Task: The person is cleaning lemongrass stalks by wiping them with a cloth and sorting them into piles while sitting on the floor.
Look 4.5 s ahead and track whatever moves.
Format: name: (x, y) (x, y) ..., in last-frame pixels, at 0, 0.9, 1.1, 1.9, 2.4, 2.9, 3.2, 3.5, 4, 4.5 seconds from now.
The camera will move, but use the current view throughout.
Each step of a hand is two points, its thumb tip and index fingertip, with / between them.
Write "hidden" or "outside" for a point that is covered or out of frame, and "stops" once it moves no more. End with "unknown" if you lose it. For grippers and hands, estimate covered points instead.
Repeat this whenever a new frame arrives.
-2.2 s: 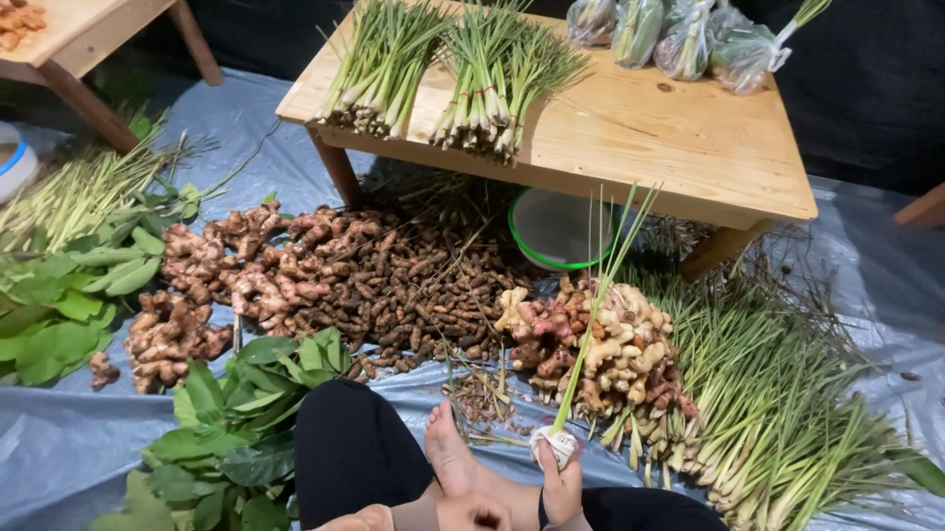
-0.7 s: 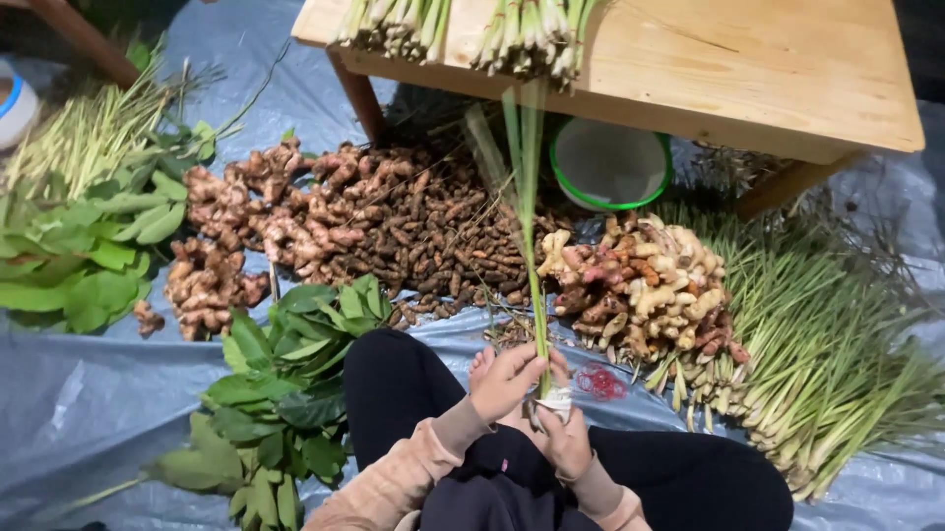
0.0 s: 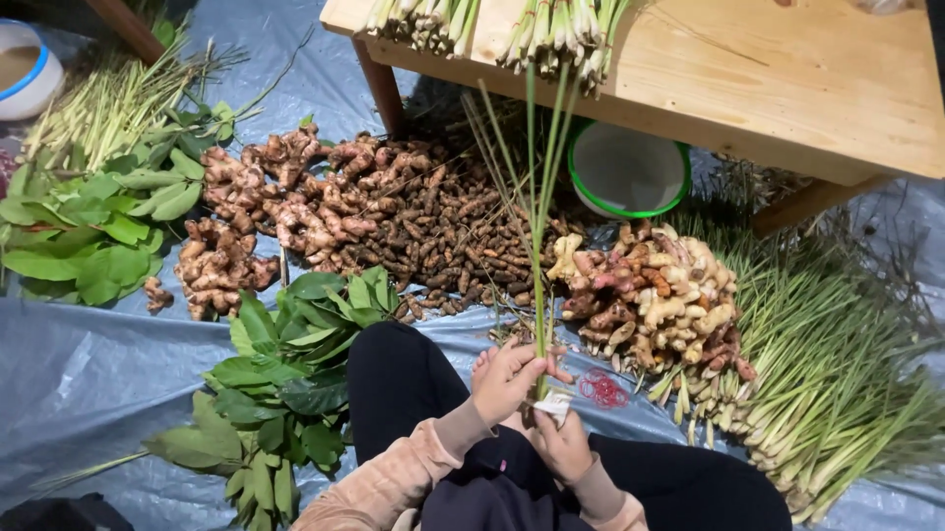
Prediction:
white wiping cloth: (552, 407) (557, 415) (573, 402) (635, 370) (737, 391) hidden hidden hidden hidden hidden
lemongrass stalk with forked leaves: (537, 265) (561, 273) (573, 281) (660, 349) (660, 407) (593, 285) (462, 50) outside outside outside
left hand: (546, 362)/(556, 379) (559, 389)/(573, 388) (559, 389)/(575, 362) (551, 428)/(553, 426) (512, 443)/(515, 441) (468, 355)/(476, 357) (401, 175)/(414, 178) (386, 80)/(398, 77) (399, 23)/(391, 13) (402, 43)/(411, 31)
right hand: (539, 419)/(533, 407) (549, 425)/(537, 423) (562, 410)/(553, 400) (636, 367)/(626, 371) (733, 389)/(729, 382) (503, 355)/(487, 360) (504, 355)/(483, 362) (500, 367)/(487, 372) (502, 369)/(490, 371) (503, 359)/(483, 365)

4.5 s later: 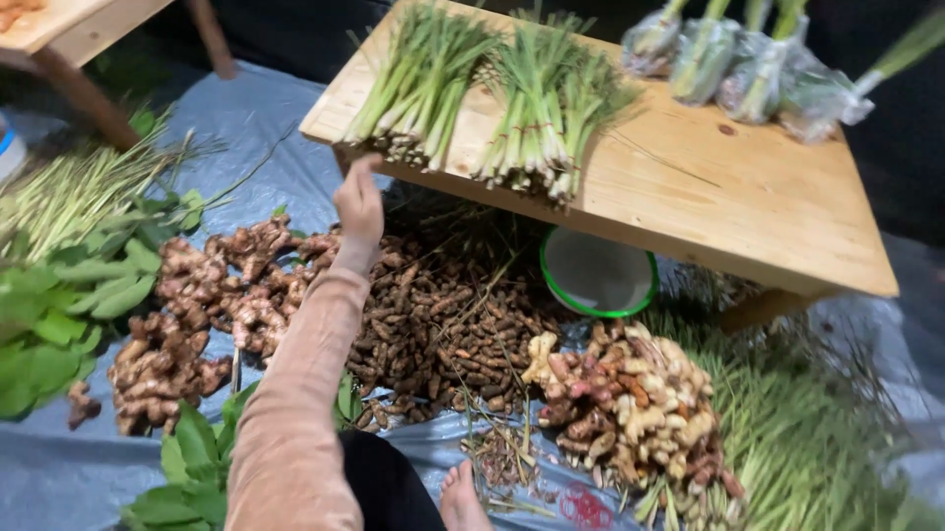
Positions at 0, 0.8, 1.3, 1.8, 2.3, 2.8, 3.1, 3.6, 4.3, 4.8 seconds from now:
white wiping cloth: hidden outside outside outside outside (663, 509) (592, 527) (659, 509) (596, 528) (587, 524)
lemongrass stalk with long fanned leaves: hidden hidden hidden hidden hidden (740, 417) (683, 423) (682, 488) (681, 458) (683, 452)
left hand: (364, 172)/(374, 159) (386, 435)/(391, 414) (417, 459)/(412, 440) (421, 463)/(418, 443) (436, 464)/(434, 444) outside outside outside outside outside
right hand: (471, 465)/(450, 473) outside outside outside outside (652, 518)/(640, 508) outside/(571, 521) (654, 510)/(644, 500) (587, 528)/(573, 519) outside/(560, 511)

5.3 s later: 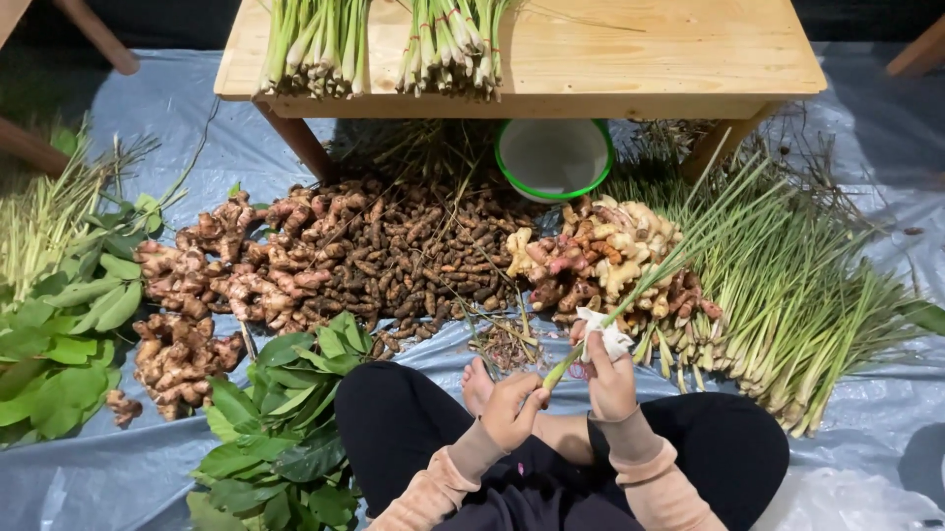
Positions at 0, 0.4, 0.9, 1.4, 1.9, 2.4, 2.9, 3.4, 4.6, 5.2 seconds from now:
white wiping cloth: (604, 333) (555, 358) (596, 342) (604, 334) (556, 360) (582, 347) (597, 344) (663, 331) (853, 331) (554, 361)
lemongrass stalk with long fanned leaves: (641, 289) (614, 260) (630, 301) (630, 305) (615, 286) (622, 304) (630, 308) (641, 343) (611, 352) (630, 275)
left hand: (544, 395)/(543, 403) (532, 383)/(537, 400) (532, 402)/(533, 422) (529, 396)/(541, 405) (527, 392)/(536, 396) (529, 402)/(538, 407) (532, 408)/(535, 410) (519, 426)/(524, 427) (494, 429)/(502, 424) (535, 381)/(543, 364)
right hand: (589, 338)/(574, 335) (547, 367)/(531, 368) (583, 345)/(568, 337) (603, 348)/(584, 339) (557, 380)/(541, 359) (580, 357)/(569, 350) (595, 345)/(581, 339) (664, 327)/(652, 319) (866, 322)/(851, 312) (555, 370)/(546, 342)

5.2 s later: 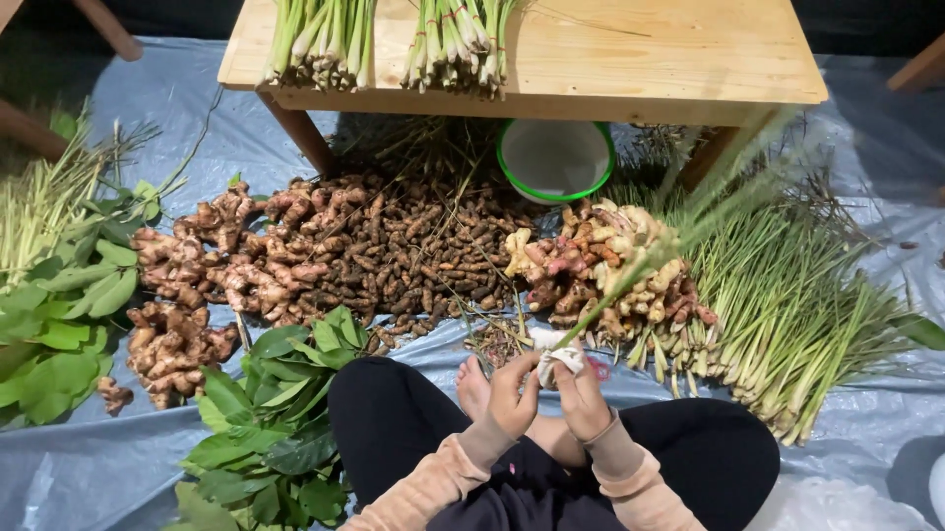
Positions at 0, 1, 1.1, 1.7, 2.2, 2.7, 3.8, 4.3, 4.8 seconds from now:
white wiping cloth: (558, 355) (593, 350) (559, 361) (598, 347) (590, 348) (652, 330) (656, 321) (559, 352) (556, 352)
lemongrass stalk with long fanned leaves: (638, 273) (657, 297) (639, 278) (649, 306) (635, 312) (636, 339) (579, 304) (651, 270) (649, 271)
left hand: (539, 375)/(547, 358) (548, 393)/(558, 391) (545, 387)/(554, 379) (548, 397)/(555, 401) (531, 399)/(540, 401) (507, 426)/(517, 430) (492, 398)/(503, 395) (540, 372)/(549, 362) (539, 363)/(545, 382)
right hand: (559, 365)/(550, 336) (588, 352)/(578, 343) (557, 365)/(550, 357) (598, 342)/(583, 345) (588, 345)/(575, 343) (658, 326)/(647, 318) (684, 322)/(659, 291) (555, 355)/(546, 341) (540, 361)/(542, 349)

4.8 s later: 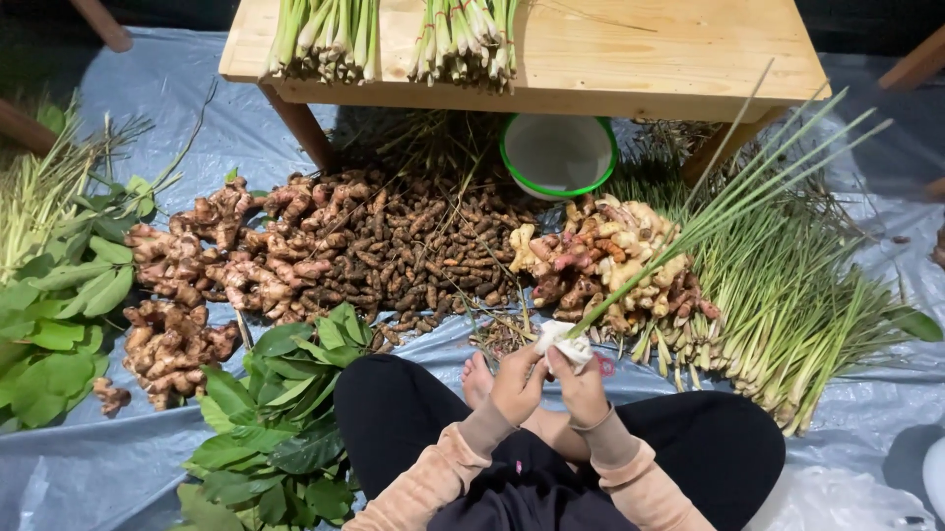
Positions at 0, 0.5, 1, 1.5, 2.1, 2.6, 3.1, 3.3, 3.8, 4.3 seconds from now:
white wiping cloth: (563, 345) (565, 360) (532, 393) (534, 397) (532, 401) (561, 354) (548, 371) (563, 360) (666, 340) hidden
lemongrass stalk with long fanned leaves: (657, 263) (631, 250) (505, 263) (531, 275) (530, 278) (618, 271) (603, 280) (618, 295) (651, 346) (634, 358)
left hand: (549, 355)/(554, 374) (525, 355)/(538, 352) (519, 349)/(531, 362) (533, 364)/(532, 385) (529, 364)/(533, 380) (523, 370)/(521, 334) (530, 398)/(538, 391) (533, 404)/(541, 406) (536, 423)/(542, 431) (512, 407)/(521, 411)
right hand: (546, 353)/(549, 342) (554, 363)/(551, 351) (527, 408)/(513, 397) (528, 410)/(513, 399) (521, 415)/(507, 413) (551, 365)/(546, 353) (544, 371)/(534, 366) (561, 361)/(553, 351) (672, 328)/(662, 315) (646, 380)/(646, 376)

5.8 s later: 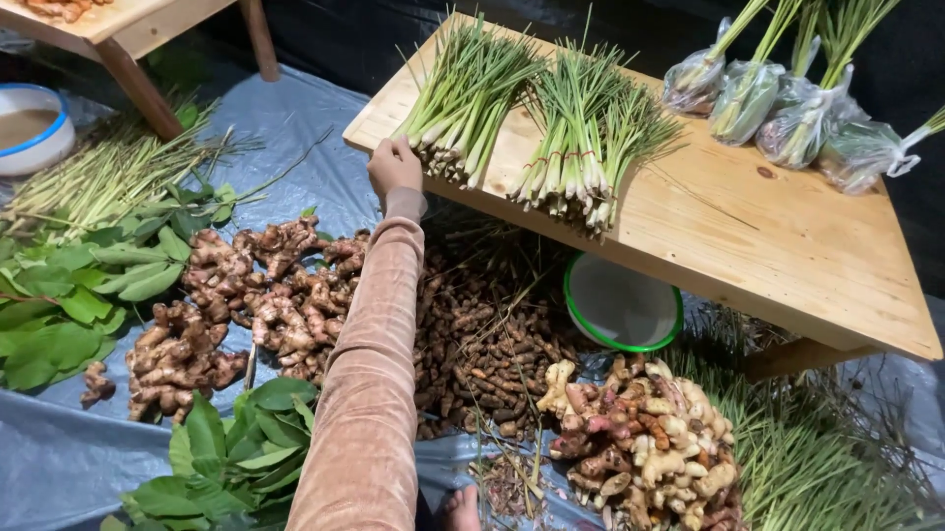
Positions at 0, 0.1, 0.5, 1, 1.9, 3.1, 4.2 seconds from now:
slender pale lemongrass stalk: hidden hidden hidden hidden hidden (735, 491) (625, 426)
left hand: (400, 139)/(404, 158) (414, 173)/(421, 190) (470, 470)/(472, 483) (449, 477)/(458, 479) (460, 488)/(469, 492) outside/(538, 526) outside
right hand: (475, 484)/(458, 480) (474, 481)/(456, 482) (467, 498)/(453, 508) outside outside outside/(614, 529) outside/(552, 504)

